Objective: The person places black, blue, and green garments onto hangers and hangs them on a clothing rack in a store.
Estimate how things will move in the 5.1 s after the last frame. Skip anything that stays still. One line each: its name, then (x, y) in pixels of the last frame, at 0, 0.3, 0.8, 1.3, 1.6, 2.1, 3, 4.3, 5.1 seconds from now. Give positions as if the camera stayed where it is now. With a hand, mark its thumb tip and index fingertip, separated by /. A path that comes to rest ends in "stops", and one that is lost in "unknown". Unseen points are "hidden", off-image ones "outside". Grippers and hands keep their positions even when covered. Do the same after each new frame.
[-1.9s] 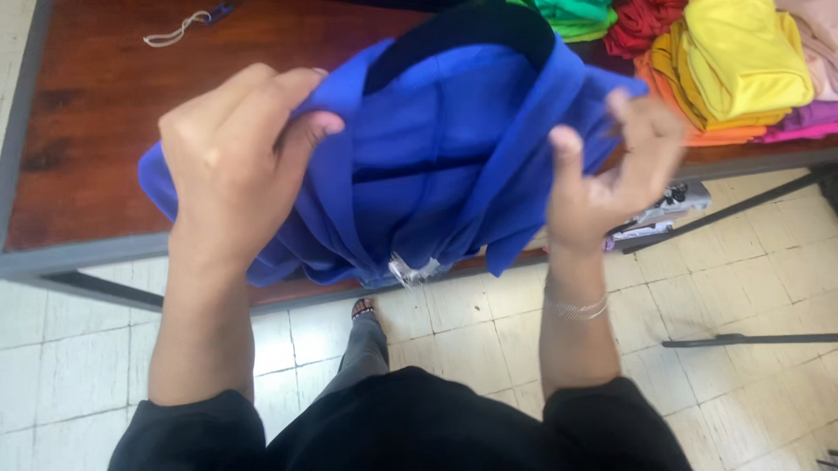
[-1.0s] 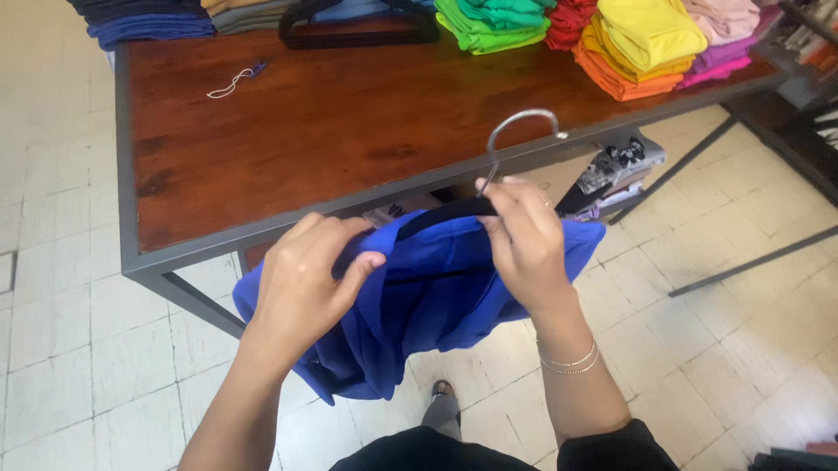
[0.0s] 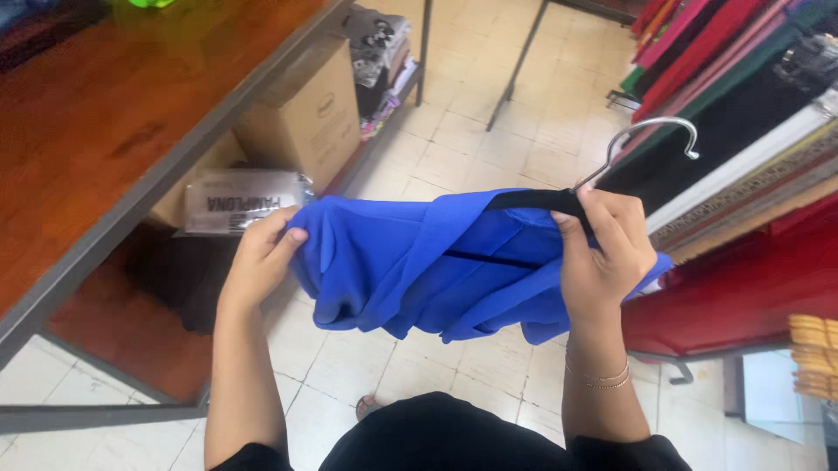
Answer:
royal blue jacket: (452, 268) (737, 349) (777, 436) (660, 454) (777, 449) outside outside outside outside
black velvet hanger: (543, 203) (677, 247) (697, 274) (654, 265) (688, 301) (808, 456) outside outside hidden
left hand: (308, 227)/(313, 226) (406, 236)/(396, 235) (585, 276)/(578, 267) (513, 290)/(489, 267) (502, 282)/(498, 260) (613, 387)/(644, 399) outside outside outside
right hand: (555, 205)/(577, 185) (691, 252)/(727, 238) (719, 283)/(751, 273) (674, 275)/(707, 266) (700, 302)/(733, 303) outside outside outside outside

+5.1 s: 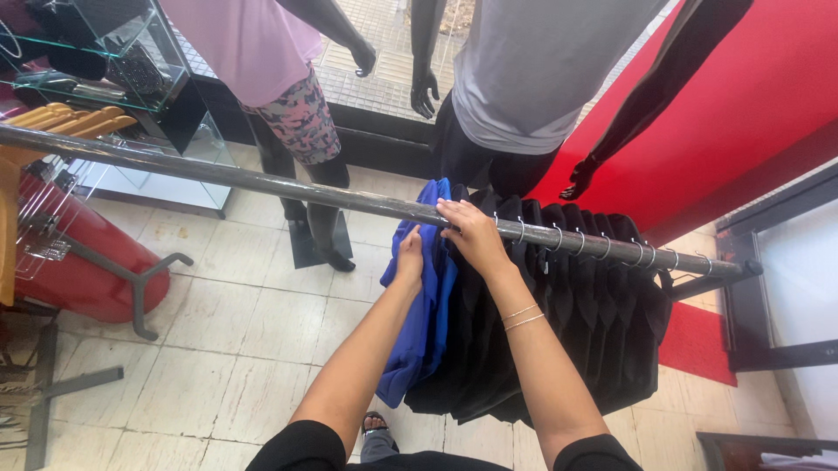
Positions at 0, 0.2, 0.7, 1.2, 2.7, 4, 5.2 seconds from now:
royal blue jacket: (412, 301) (419, 298) (342, 379) hidden hidden hidden hidden
left hand: (421, 233)/(422, 225) (438, 247)/(438, 243) outside outside unknown
right hand: (438, 237)/(435, 206) (447, 238)/(442, 206) outside outside unknown

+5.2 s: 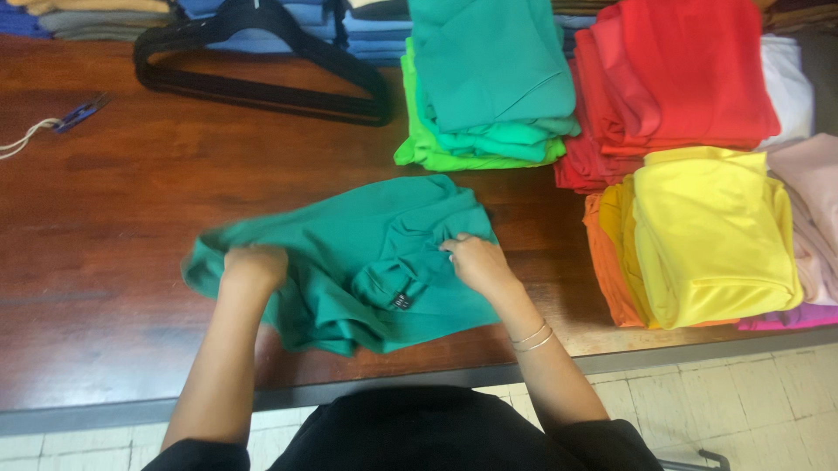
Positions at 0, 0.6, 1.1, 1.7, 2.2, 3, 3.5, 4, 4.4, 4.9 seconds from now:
teal green jacket: (360, 268) (335, 278) (335, 329) (403, 429) outside (360, 298) (356, 307) (325, 255) (322, 244) (354, 295)
black velvet hanger: (259, 46) (259, 46) (259, 46) (259, 46) (259, 46) (259, 46) (259, 46) (256, 52) (248, 41) (324, 138)
left hand: (328, 302)/(326, 294) (395, 243)/(413, 239) (421, 319)/(430, 323) (430, 382)/(434, 371) outside (260, 151)/(247, 170) (377, 236)/(366, 206) (369, 222)/(362, 208) (368, 219)/(362, 204) (362, 232)/(355, 203)
right hand: (453, 253)/(442, 249) (443, 254)/(438, 243) (441, 285)/(446, 300) (513, 380)/(497, 370) (586, 415)/(559, 411) (486, 179)/(487, 193) (369, 181)/(362, 180) (319, 75)/(310, 43) (316, 61)/(302, 45) (369, 163)/(367, 132)

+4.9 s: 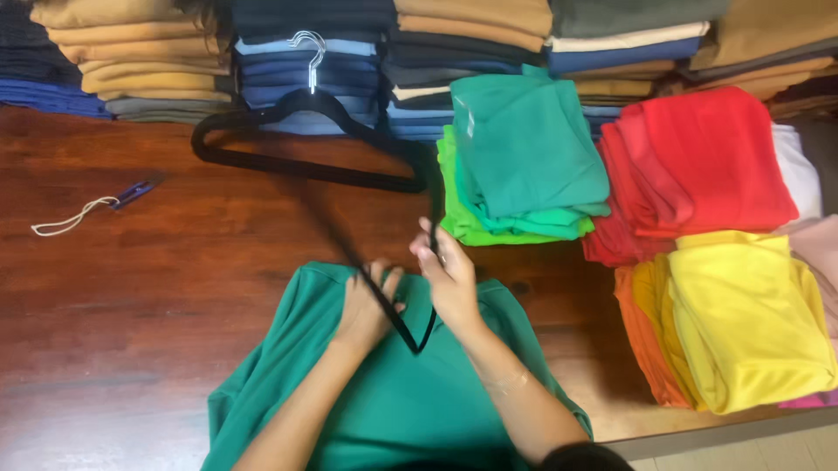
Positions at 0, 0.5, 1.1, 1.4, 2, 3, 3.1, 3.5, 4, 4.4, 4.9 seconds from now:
teal green jacket: (399, 379) (394, 398) (398, 404) (403, 402) (402, 406) (397, 396) (404, 394) (412, 391) (427, 398) (458, 406) (434, 381)
black velvet hanger: (386, 229) (546, 332) (446, 304) (452, 301) (447, 314) (450, 289) (454, 288) (442, 263) (434, 292) (450, 309) (443, 253)
left hand: (403, 309)/(397, 280) (335, 273)/(335, 265) (392, 278)/(386, 252) (370, 323)/(366, 304) (366, 300)/(372, 295) (333, 277)/(332, 263) (344, 281)/(342, 269) (342, 275)/(357, 252) (349, 292)/(353, 280) (361, 296)/(357, 282) (349, 267)/(339, 255)
right hand: (424, 250)/(425, 222) (458, 309)/(464, 301) (378, 286)/(376, 283) (384, 279)/(386, 271) (383, 299)/(378, 290) (379, 271)/(383, 262) (376, 277)/(380, 267) (455, 341)/(454, 313) (539, 304)/(536, 291) (619, 328)/(615, 313) (539, 384)/(558, 382)

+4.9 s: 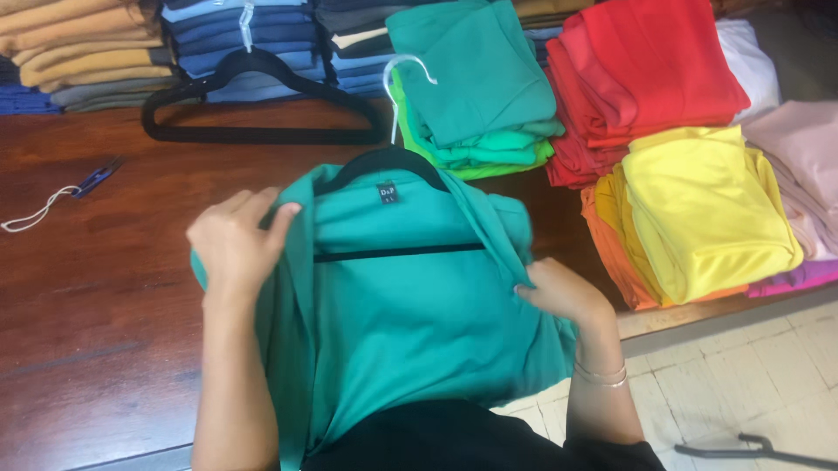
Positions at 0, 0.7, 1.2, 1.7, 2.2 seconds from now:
black velvet hanger: (390, 186) (419, 207) (375, 201) (370, 210) (402, 207)
left hand: (298, 209)/(286, 198) (328, 229)/(316, 207) (293, 229)/(277, 215) (282, 236)/(273, 224) (308, 233)/(298, 215)
right hand: (504, 301)/(523, 297) (523, 201)/(521, 206) (526, 228)/(522, 221) (568, 238)/(566, 231) (499, 220)/(500, 210)

